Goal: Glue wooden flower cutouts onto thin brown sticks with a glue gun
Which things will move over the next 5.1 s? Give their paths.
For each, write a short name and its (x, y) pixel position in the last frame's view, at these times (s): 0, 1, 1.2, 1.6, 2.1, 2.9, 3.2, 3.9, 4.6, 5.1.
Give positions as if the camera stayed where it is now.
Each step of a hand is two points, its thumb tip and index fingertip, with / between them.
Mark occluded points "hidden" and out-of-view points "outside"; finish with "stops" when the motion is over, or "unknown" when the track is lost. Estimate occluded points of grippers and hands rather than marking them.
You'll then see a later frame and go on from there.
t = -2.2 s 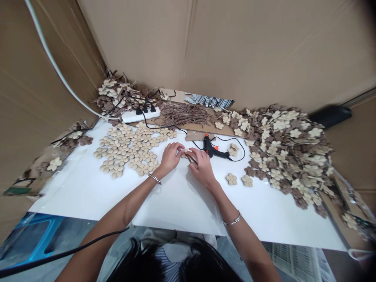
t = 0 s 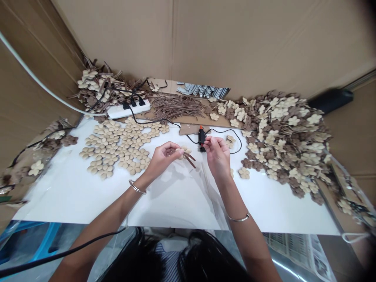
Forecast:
black and orange hot glue gun: (203, 139) (203, 139) (203, 139) (203, 139) (203, 139) (203, 139) (203, 139) (205, 140) (211, 139) (202, 147)
wooden flower with thin brown sticks: (186, 153) (186, 155) (186, 154) (185, 153) (184, 155) (186, 158) (186, 158) (187, 154) (177, 142) (177, 143)
left hand: (185, 150)/(182, 151) (185, 152)/(182, 151) (184, 153)/(182, 152) (182, 153)/(179, 153) (185, 155)/(180, 157) (186, 157)/(182, 159) (184, 157)/(184, 158) (184, 156)/(185, 156) (175, 145)/(174, 146) (175, 145)/(175, 146)
right hand: (213, 137)/(213, 141) (207, 141)/(202, 152) (189, 153)/(190, 157) (189, 154)/(190, 160) (193, 150)/(189, 155) (194, 149)/(184, 148) (199, 144)/(185, 143) (216, 150)/(213, 136) (203, 147)/(205, 146) (197, 153)/(202, 152)

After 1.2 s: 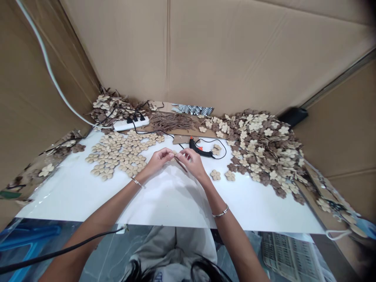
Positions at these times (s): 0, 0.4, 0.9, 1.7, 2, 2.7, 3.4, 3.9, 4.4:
wooden flower with thin brown sticks: (176, 156) (175, 155) (175, 157) (177, 159) (177, 160) (177, 157) (170, 147) stops
left hand: (175, 155)/(174, 155) (173, 154)/(171, 156) (176, 155)/(172, 159) (177, 158)/(174, 161) (175, 159)/(175, 160) (175, 158)/(176, 159) (168, 149)/(168, 151) stops
right hand: (179, 154)/(180, 159) (179, 155)/(180, 161) (181, 152)/(179, 157) (182, 151)/(175, 152) (186, 147)/(176, 148) (205, 156)/(202, 144) (192, 152)/(194, 151) (186, 156)/(191, 156) (187, 156)/(192, 158)

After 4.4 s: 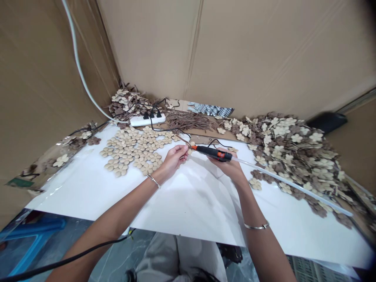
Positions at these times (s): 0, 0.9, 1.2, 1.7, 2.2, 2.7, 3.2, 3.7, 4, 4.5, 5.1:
black and orange hot glue gun: (213, 153) (213, 153) (213, 153) (215, 152) (219, 152) (219, 146) (215, 149) (217, 155) stops
right hand: (209, 157)/(215, 160) (211, 157)/(218, 160) (211, 158)/(219, 160) (211, 157)/(217, 159) (211, 155)/(215, 156) (213, 150)/(216, 151) (217, 153)/(217, 149) (213, 142)/(209, 140) (190, 143)/(189, 146) (201, 146)/(202, 144) (196, 152)/(196, 153)

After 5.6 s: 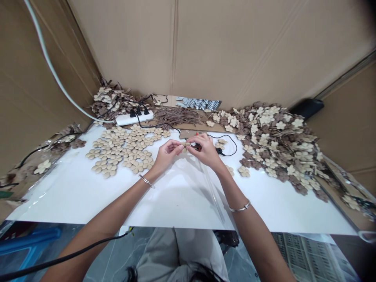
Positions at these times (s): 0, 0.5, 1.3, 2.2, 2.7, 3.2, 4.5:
right hand: (187, 147)/(186, 147) (191, 147)/(189, 144) (193, 149)/(189, 148) (189, 154)/(186, 151) (189, 155)/(186, 154) (190, 153)/(187, 153) (190, 150)/(188, 144)

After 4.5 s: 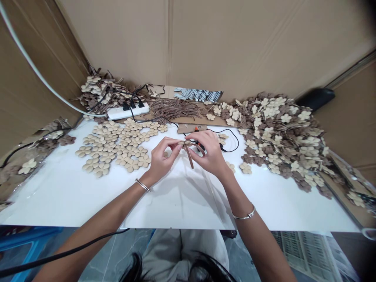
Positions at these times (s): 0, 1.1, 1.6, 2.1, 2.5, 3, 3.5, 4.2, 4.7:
wooden flower with thin brown sticks: (186, 146) (184, 148) (183, 146) (185, 147) (185, 146) (183, 145) (179, 141) (182, 143) (183, 144)
right hand: (188, 147)/(186, 140) (186, 144)/(185, 146) (186, 143)/(186, 145) (186, 142)/(188, 147) (188, 140)/(187, 144) (197, 134)/(199, 136) (201, 132)/(202, 138) (196, 135)/(193, 135) (189, 142)/(187, 144)

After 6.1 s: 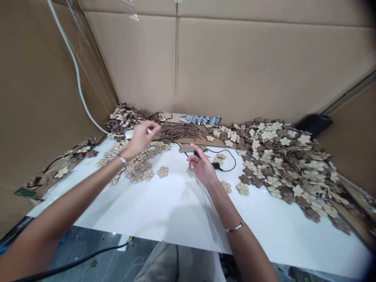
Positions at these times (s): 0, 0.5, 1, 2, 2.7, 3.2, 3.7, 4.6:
black and orange hot glue gun: (199, 157) (199, 157) (199, 157) (199, 159) (217, 144) (220, 146) (212, 146) (199, 152)
left hand: (159, 127)/(158, 127) (183, 146)/(185, 146) (181, 146)/(181, 148) (177, 156)/(175, 159) (175, 157)/(176, 163) (175, 160)/(175, 162) (173, 159)/(174, 161) (166, 169)/(167, 168)
right hand: (199, 149)/(190, 146) (193, 152)/(184, 145) (189, 154)/(182, 146) (210, 166)/(205, 157) (213, 156)/(210, 153) (216, 158)/(212, 154) (211, 159)/(206, 154) (202, 163)/(197, 160)

